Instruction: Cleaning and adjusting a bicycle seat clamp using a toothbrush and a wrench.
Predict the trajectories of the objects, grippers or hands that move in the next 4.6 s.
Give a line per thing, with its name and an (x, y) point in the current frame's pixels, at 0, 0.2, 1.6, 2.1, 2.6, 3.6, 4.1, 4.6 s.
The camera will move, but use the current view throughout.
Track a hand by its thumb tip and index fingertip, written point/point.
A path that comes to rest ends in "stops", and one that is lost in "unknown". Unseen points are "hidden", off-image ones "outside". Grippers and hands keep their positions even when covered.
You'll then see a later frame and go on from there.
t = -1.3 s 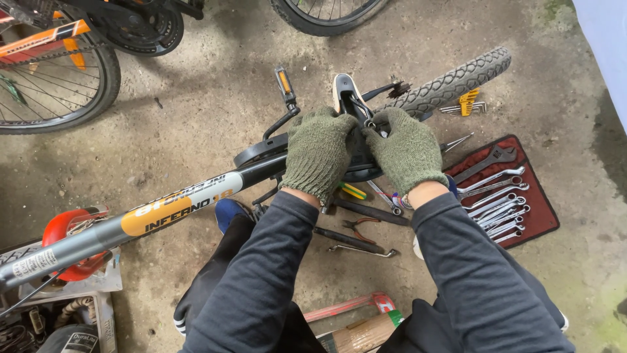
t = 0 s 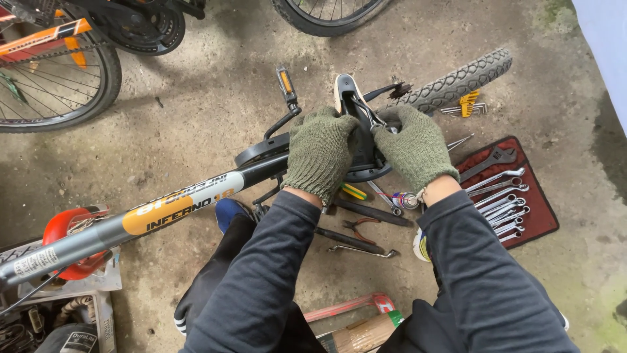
left hand: (358, 127)/(354, 117) (355, 127)/(352, 116) (352, 132)/(351, 124) (361, 128)/(355, 110) (356, 135)/(354, 133) (353, 135)/(354, 130) (352, 137)/(355, 126) (357, 139)/(353, 132)
right hand: (377, 130)/(381, 118) (381, 141)/(381, 134) (378, 129)/(383, 134) (379, 132)/(384, 138) (375, 130)/(384, 134) (376, 128)/(389, 128) (376, 125)/(376, 121) (372, 127)/(373, 121)

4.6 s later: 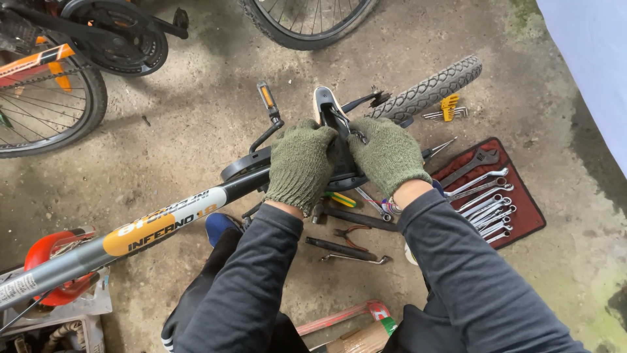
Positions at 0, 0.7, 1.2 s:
left hand: (336, 148)/(332, 142) (335, 147)/(333, 137) (326, 152)/(320, 135)
right hand: (349, 136)/(351, 129) (351, 135)/(351, 129) (356, 135)/(362, 122)

